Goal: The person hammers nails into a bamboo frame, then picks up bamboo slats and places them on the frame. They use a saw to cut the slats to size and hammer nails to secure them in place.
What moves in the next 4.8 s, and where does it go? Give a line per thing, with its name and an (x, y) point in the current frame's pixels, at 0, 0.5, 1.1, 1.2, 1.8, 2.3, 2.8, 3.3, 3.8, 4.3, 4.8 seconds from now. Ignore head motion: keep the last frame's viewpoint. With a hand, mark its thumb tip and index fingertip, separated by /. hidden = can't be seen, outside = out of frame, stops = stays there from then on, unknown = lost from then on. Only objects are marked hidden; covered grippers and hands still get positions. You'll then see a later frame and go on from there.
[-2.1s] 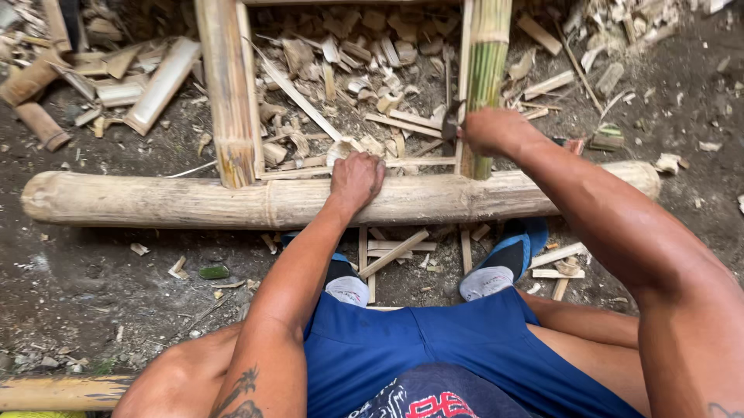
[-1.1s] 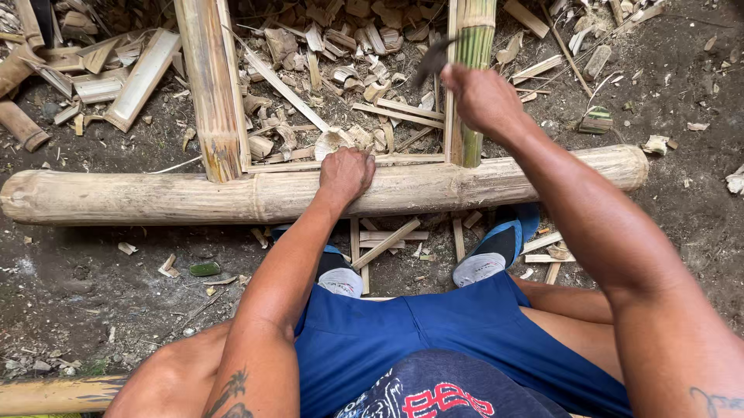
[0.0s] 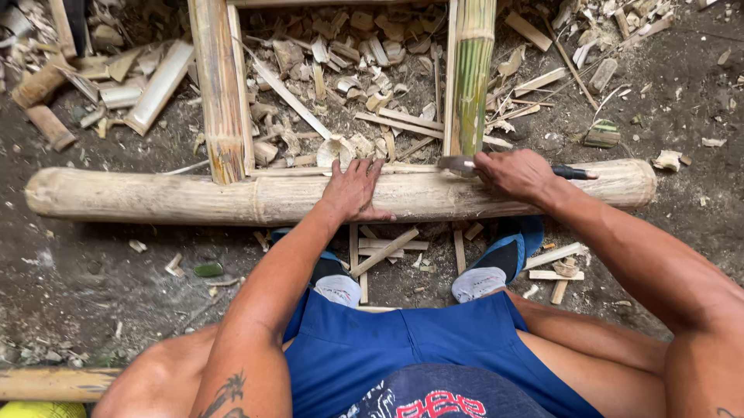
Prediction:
claw hammer: (488, 168) (441, 141) (257, 161) (254, 164) (268, 157) (283, 151) (288, 125) (304, 60) (308, 120) (308, 87) (310, 58)
left hand: (392, 221)/(376, 158) (388, 228)/(376, 157) (382, 221)/(377, 160) (380, 226)/(376, 172) (391, 200)/(376, 161) (374, 216)/(359, 166) (355, 226)/(337, 163) stops
right hand: (482, 174)/(493, 173) (442, 155)/(444, 140) (270, 166)/(280, 159) (259, 169)/(269, 159) (279, 163)/(287, 155) (296, 159)/(311, 156) (295, 108)/(299, 112) (314, 84)/(313, 84) (308, 102)/(312, 97) (316, 99)/(319, 95) (310, 77)/(310, 81)

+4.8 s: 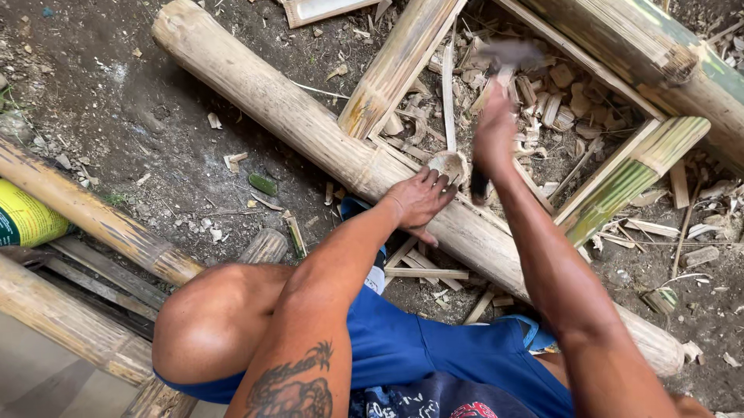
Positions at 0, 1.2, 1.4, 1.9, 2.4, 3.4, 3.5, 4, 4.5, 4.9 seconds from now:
claw hammer: (502, 84) (602, 185) (573, 223) (640, 186) (559, 231) (541, 184) (553, 155) (598, 114) (530, 159) (488, 189)
left hand: (433, 247)/(450, 183) (485, 279)/(505, 213) (488, 280)/(511, 211) (486, 280)/(506, 213) (487, 281)/(506, 212) (426, 244)/(449, 174) (418, 241)/(435, 170) (421, 243)/(436, 173) stops
right hand: (491, 101)/(482, 100) (619, 211)/(613, 215) (589, 225)/(582, 230) (643, 212)/(634, 223) (597, 223)/(591, 224) (555, 195)/(553, 200) (568, 177)/(561, 173) (587, 124)/(580, 123) (517, 173)/(517, 189) (534, 151)/(517, 163)

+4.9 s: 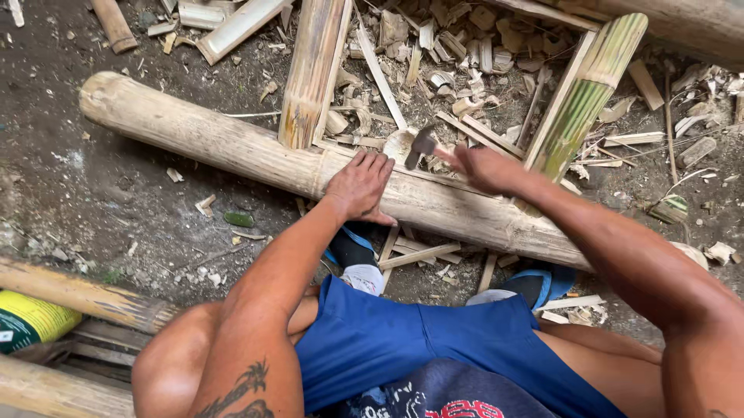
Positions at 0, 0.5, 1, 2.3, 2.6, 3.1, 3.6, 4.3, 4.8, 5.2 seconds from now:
claw hammer: (445, 156) (483, 94) (456, 139) outside outside hidden hidden hidden hidden hidden
left hand: (396, 224)/(387, 152) (394, 230)/(387, 160) (391, 227)/(386, 159) outside unknown
right hand: (470, 104)/(462, 121) (472, 112)/(475, 124) (456, 137)/(470, 152) outside outside outside outside outside outside outside

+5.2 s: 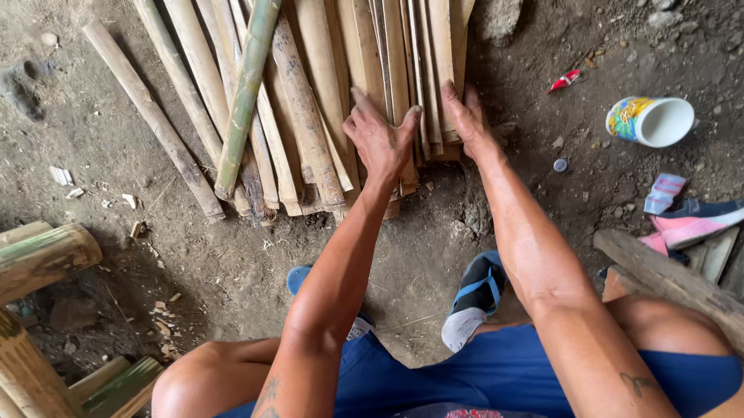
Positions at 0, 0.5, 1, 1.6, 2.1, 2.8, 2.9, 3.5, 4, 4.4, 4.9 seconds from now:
bundle of bamboo slats: (413, 75) (411, 65) (414, 56) (418, 52) (413, 56) (440, 102) (438, 135) outside outside outside outside
left hand: (419, 109)/(353, 87) (420, 103)/(352, 82) (422, 124)/(370, 78) (376, 120)/(391, 109) (409, 141)/(370, 126) (413, 207)/(408, 176) (405, 315)/(411, 253) outside outside outside outside
right hand: (447, 84)/(461, 76) (457, 94)/(447, 105) (456, 103)/(438, 108) (454, 112)/(437, 112) (445, 132)/(434, 130) (462, 195)/(457, 170) (478, 292)/(463, 240) outside outside outside outside

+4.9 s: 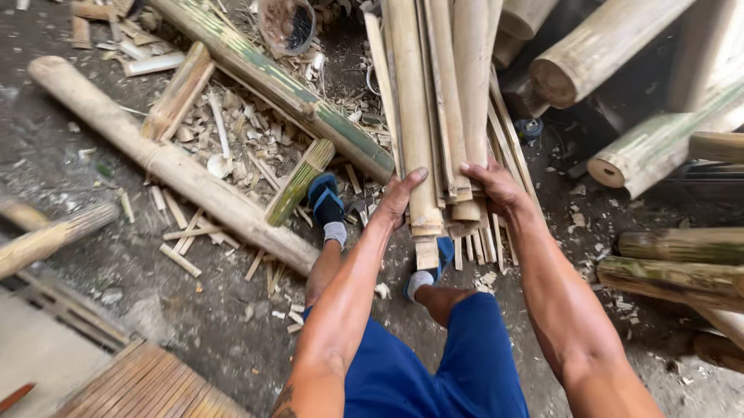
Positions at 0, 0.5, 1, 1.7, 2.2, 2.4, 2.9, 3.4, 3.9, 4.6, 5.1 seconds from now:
bundle of bamboo slats: (436, 110) (432, 95) (422, 149) stops
clear plastic tub of nails: (285, 23) (285, 23) (285, 23) (285, 23) (285, 23) (285, 23) (285, 23) (287, 25) outside outside outside
left hand: (423, 178)/(425, 162) (419, 140)/(415, 131) (367, 130)/(367, 120) (10, 62)/(21, 52) outside outside (182, 79)/(179, 93) (259, 110)/(272, 117) (115, 15)/(110, 20) outside outside
right hand: (463, 166)/(465, 154) (442, 144)/(460, 130) (388, 146)/(397, 137) outside outside outside (167, 72)/(176, 80) (300, 64)/(303, 68) outside/(131, 12) outside outside

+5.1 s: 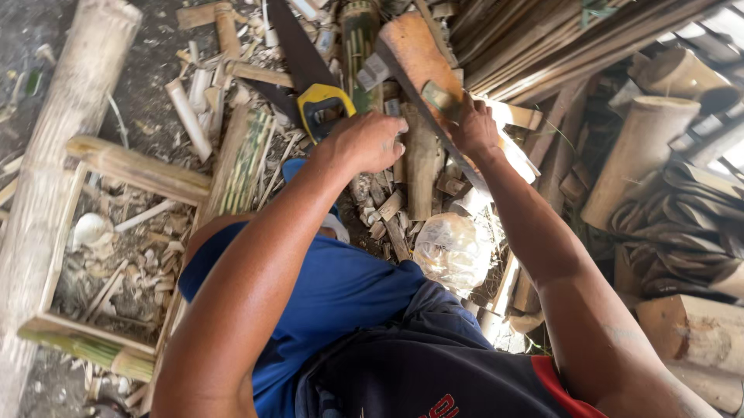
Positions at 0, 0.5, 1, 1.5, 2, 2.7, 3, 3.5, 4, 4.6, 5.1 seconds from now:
claw hammer: outside outside outside outside outside (106, 190) (247, 151) (240, 129) (238, 98) (236, 95) (194, 136)
short bamboo piece: (442, 101) (166, 157) outside (110, 417) (96, 407) outside (157, 172) (131, 162) (149, 171) (164, 143) (162, 155)
left hand: (400, 148)/(399, 132) (191, 149)/(185, 108) (137, 288)/(107, 278) (153, 380)/(130, 399) (150, 383)/(130, 382) (43, 188)/(42, 174) (219, 175)/(208, 174) (209, 181)/(184, 175) (225, 184)/(198, 175) (228, 155)/(205, 144) (227, 163)/(206, 151)
right hand: (444, 121)/(465, 89) (239, 135)/(206, 102) (77, 314)/(36, 313) outside/(102, 417) (119, 360)/(121, 356) (129, 196)/(119, 185) (244, 155)/(251, 147) (247, 121)/(253, 112) (246, 91)/(250, 79) (255, 113)/(271, 113) (240, 148)/(231, 134)

